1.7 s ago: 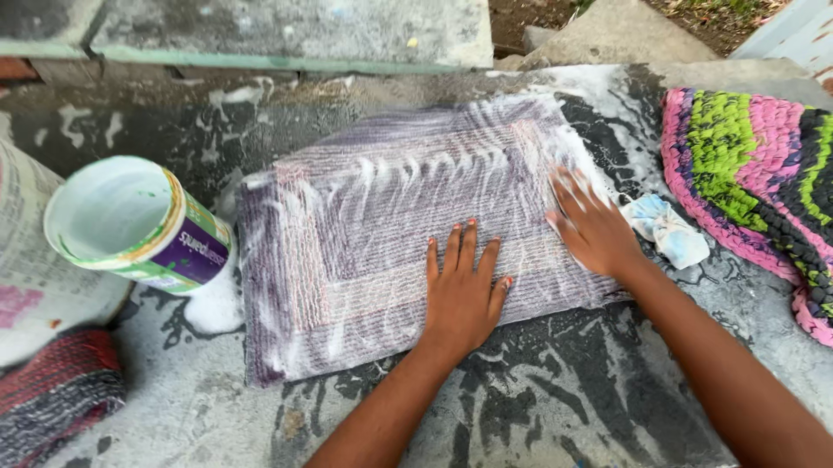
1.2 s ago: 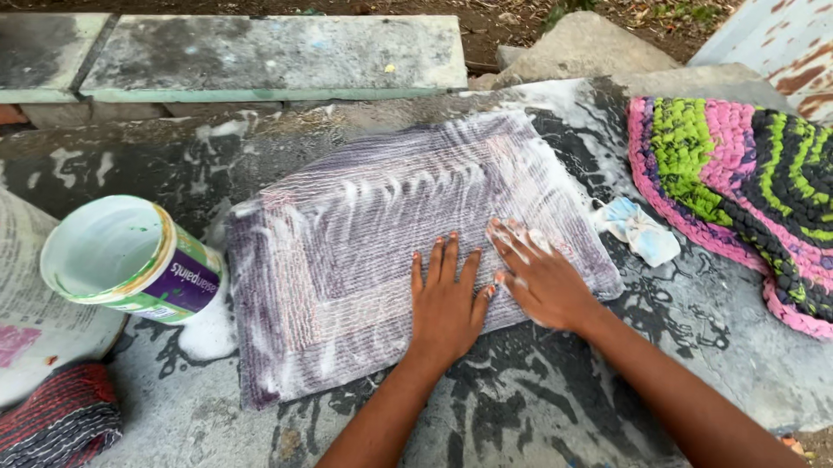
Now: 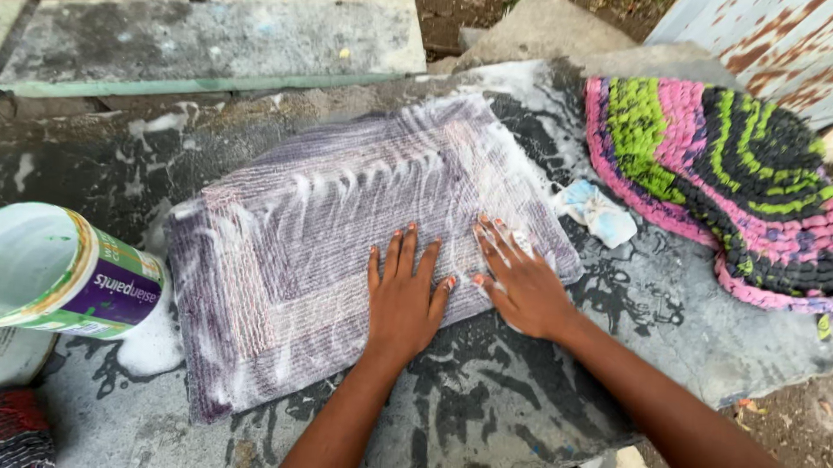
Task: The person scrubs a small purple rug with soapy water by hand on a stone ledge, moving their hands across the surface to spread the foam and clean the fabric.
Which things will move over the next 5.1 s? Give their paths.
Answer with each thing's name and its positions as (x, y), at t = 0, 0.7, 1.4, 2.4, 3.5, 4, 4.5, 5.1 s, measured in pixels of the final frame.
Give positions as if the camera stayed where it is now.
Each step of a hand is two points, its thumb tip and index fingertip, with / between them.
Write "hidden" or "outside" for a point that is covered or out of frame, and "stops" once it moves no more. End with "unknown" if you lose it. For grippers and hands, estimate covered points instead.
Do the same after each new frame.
left hand: (448, 279)/(433, 241) (447, 280)/(431, 242) (444, 277)/(429, 240) (450, 276)/(435, 237) (443, 277)/(433, 241) (444, 275)/(431, 239) (427, 268)/(434, 239) (440, 273)/(435, 237)
right hand: (481, 279)/(482, 231) (496, 280)/(499, 235) (513, 289)/(515, 240) (475, 342)/(487, 284) (502, 328)/(506, 291) (546, 277)/(561, 241) (517, 284)/(517, 245) (458, 263)/(463, 214)

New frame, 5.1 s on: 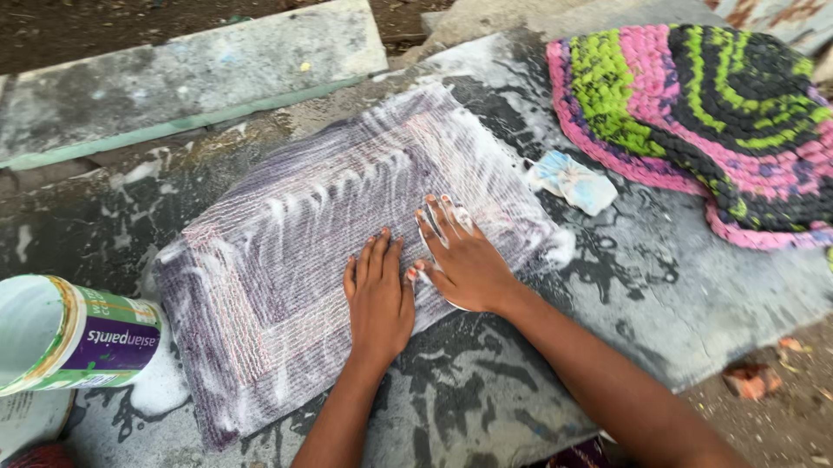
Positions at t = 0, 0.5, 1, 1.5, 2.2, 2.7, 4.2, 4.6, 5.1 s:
left hand: (406, 275)/(396, 240) (461, 250)/(440, 210) (440, 253)/(412, 211) (420, 207)/(382, 176) (443, 207)/(402, 175) (451, 200)/(434, 163) (409, 219)/(393, 189) (416, 229)/(386, 198) (400, 200)/(371, 176)
right hand: (424, 261)/(422, 212) (462, 222)/(455, 186) (466, 217)/(461, 181) (463, 218)/(457, 183) (460, 225)/(460, 187) (466, 223)/(463, 184) (458, 207)/(458, 181) stops

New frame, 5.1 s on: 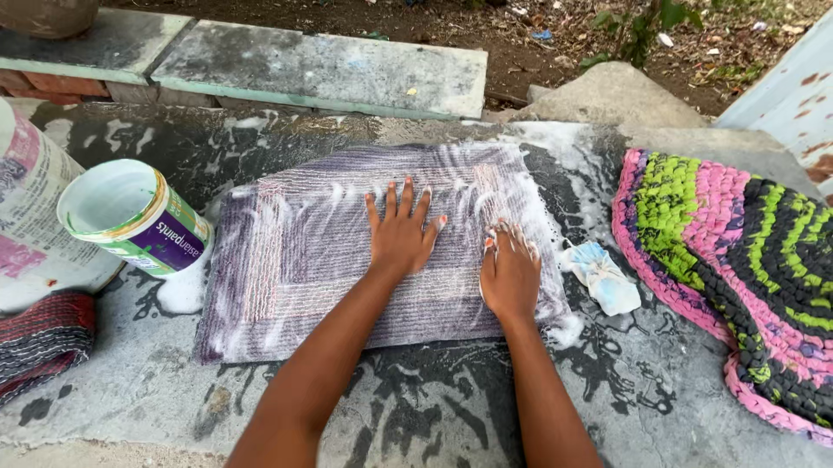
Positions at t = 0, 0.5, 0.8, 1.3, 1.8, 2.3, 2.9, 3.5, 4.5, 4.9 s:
left hand: (441, 217)/(426, 188) (437, 283)/(414, 242) (438, 244)/(416, 209) (436, 224)/(414, 192) (404, 227)/(387, 198) (404, 269)/(384, 230) (373, 189)/(348, 161) (313, 261)/(302, 222) (357, 241)/(333, 205) (351, 204)/(331, 175)
right hand: (491, 246)/(499, 226) (490, 244)/(500, 225) (486, 246)/(498, 225) (486, 242)/(500, 219) (482, 245)/(498, 219) (481, 246)/(498, 222) (480, 245)/(502, 218) (480, 242)/(500, 215) (474, 238)/(490, 215) (474, 237)/(494, 213)

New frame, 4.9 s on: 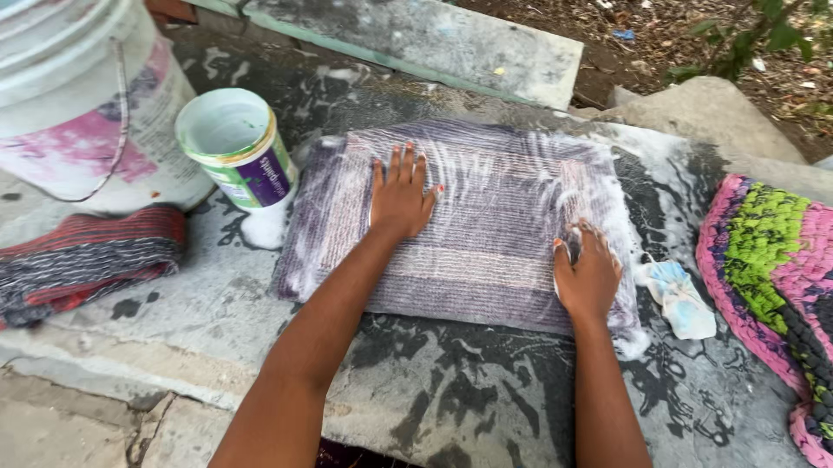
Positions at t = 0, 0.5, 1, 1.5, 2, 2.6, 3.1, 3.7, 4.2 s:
left hand: (436, 189)/(419, 156) (384, 245)/(367, 204) (386, 206)/(361, 169) (373, 203)/(351, 162) (389, 244)/(368, 201) (403, 267)/(389, 221) (392, 226)/(380, 190) (399, 229)/(386, 191) (400, 228)/(386, 192)
right hand: (557, 246)/(581, 225) (553, 247)/(575, 226) (556, 247)/(578, 225) (560, 242)/(578, 226) (546, 247)/(563, 228) (431, 242)/(446, 205) (426, 184)/(452, 154) (408, 243)/(418, 202) (412, 181)/(431, 150)

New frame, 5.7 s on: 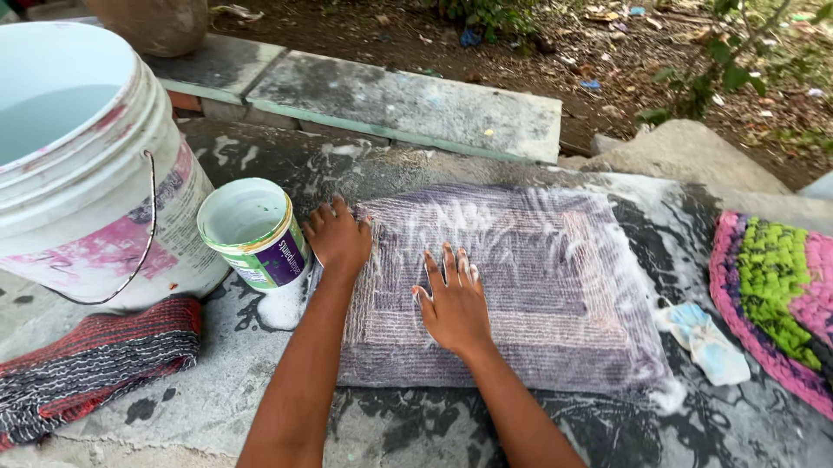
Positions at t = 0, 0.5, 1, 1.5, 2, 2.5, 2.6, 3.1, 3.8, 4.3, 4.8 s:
small purple striped rug: (488, 289) (504, 295) (499, 294) (489, 279) stops
left hand: (365, 220)/(335, 194) (409, 288)/(395, 261) (364, 209)/(359, 175) (395, 275)/(385, 248) (387, 266)/(376, 239) (342, 243)/(349, 227) (334, 237)/(336, 220) (333, 231)/(336, 215) (337, 240)/(331, 221) (340, 228)/(318, 211) (339, 228)/(313, 212)
right hand: (418, 290)/(430, 253) (420, 289)/(436, 261) (422, 289)/(435, 257) (420, 287)/(433, 253) (404, 258)/(415, 221) (364, 234)/(379, 199) (355, 253)/(362, 215) (341, 204)/(345, 173) (361, 268)/(350, 233) (346, 249)/(337, 208) (336, 217)/(341, 182)

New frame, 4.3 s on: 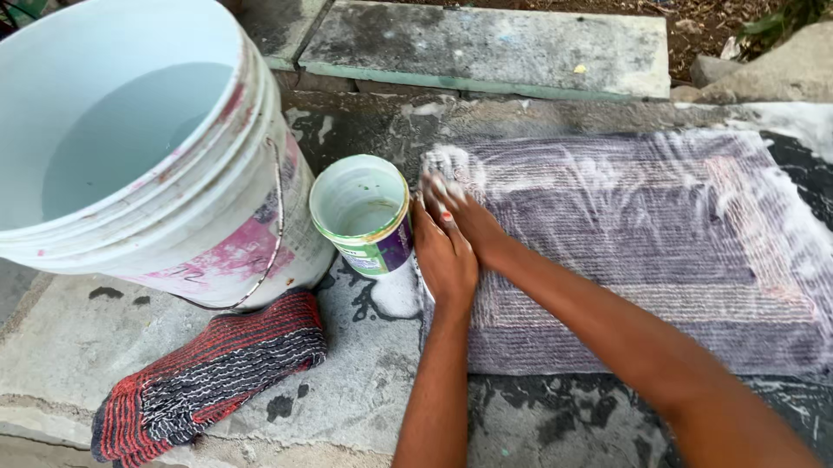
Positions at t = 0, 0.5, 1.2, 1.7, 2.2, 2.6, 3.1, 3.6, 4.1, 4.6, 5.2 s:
left hand: (445, 212)/(415, 196) (445, 212)/(409, 197) (445, 214)/(406, 198) (445, 218)/(409, 198) (450, 220)/(418, 200) (482, 235)/(453, 212) (472, 240)/(450, 215) (477, 242)/(454, 216) (479, 241)/(458, 214) (469, 241)/(451, 216) (472, 239)/(449, 216)
right hand: (436, 232)/(423, 189) (420, 198)/(420, 159) (449, 186)/(463, 152) (617, 163)/(632, 127) (488, 198)/(494, 175) (652, 170)/(670, 144) (591, 197)/(591, 182) (553, 210)/(560, 209) (731, 158)/(739, 145) (566, 249)/(545, 226) (556, 249)/(570, 244)

